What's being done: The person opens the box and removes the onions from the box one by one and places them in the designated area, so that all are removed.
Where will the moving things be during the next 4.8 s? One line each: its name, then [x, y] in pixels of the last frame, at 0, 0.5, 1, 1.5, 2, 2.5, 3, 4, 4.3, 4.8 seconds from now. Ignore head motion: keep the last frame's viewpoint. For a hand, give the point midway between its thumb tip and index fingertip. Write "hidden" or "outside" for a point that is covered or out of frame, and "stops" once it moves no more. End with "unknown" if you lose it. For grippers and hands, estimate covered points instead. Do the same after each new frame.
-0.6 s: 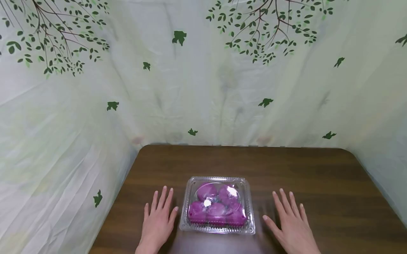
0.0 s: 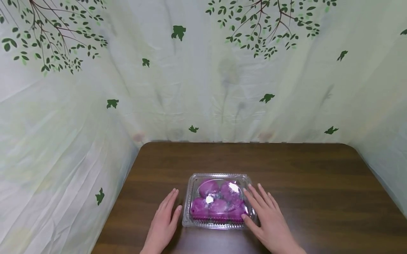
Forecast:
left hand: [174, 198] [173, 208] [177, 216] [177, 219] [178, 218] [178, 218] [178, 218] [179, 214] stops
right hand: [236, 202] [210, 207] [191, 212] [178, 219] [180, 221] [178, 224] [177, 223] [191, 213] [202, 212] [220, 210]

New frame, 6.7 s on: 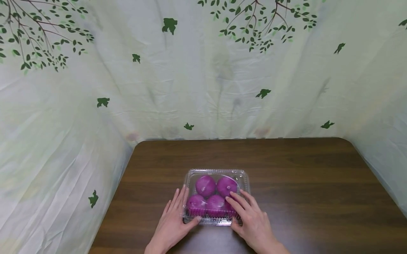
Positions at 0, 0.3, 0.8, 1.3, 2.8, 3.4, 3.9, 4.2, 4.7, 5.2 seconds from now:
clear plastic clamshell box: [216, 197] [216, 196] [216, 195] [217, 193] [217, 185] stops
right hand: [224, 208] [232, 206] [236, 201] [244, 170] [239, 157] [239, 163] [240, 166] [243, 171] [240, 189] [233, 200]

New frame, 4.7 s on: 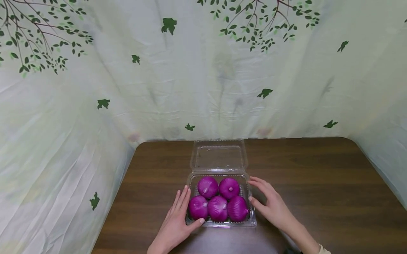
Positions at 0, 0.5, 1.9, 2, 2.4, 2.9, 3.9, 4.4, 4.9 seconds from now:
purple onion: [237, 209] [237, 209] [237, 209] [237, 209] [238, 207] [238, 204] [250, 192] [260, 185] [266, 181]
right hand: [242, 190] [234, 202] [227, 208] [227, 208] [228, 206] [229, 201] [243, 190] [253, 182] [257, 179]

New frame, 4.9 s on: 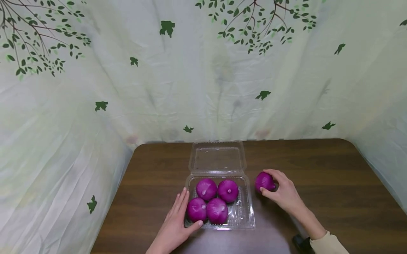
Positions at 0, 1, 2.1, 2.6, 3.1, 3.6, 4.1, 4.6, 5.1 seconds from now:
right hand: [256, 180] [255, 175] [260, 176] [250, 180] [234, 187] [222, 189] [218, 189] stops

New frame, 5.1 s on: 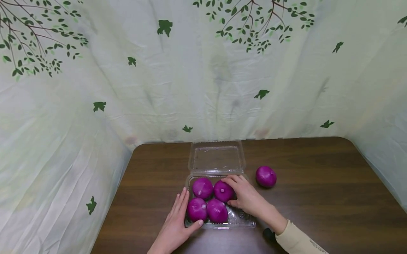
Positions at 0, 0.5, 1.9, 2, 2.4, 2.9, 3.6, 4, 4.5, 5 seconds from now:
purple onion: [224, 190] [224, 190] [229, 186] [230, 186] [237, 185] [248, 181] [268, 174] [279, 172] [287, 173] [289, 175]
right hand: [218, 191] [218, 191] [224, 188] [226, 188] [233, 187] [244, 184] [264, 176] [275, 173] [283, 173] [283, 174]

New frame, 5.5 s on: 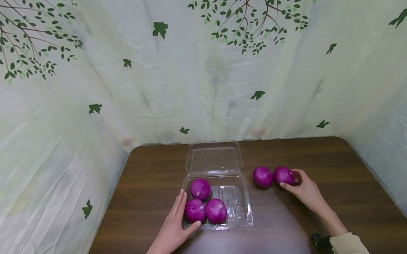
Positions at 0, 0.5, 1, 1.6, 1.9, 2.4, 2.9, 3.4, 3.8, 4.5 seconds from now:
right hand: [280, 176] [282, 178] [283, 180] [268, 188] [256, 190] [238, 195] [220, 201] [209, 205] [206, 207] [206, 207]

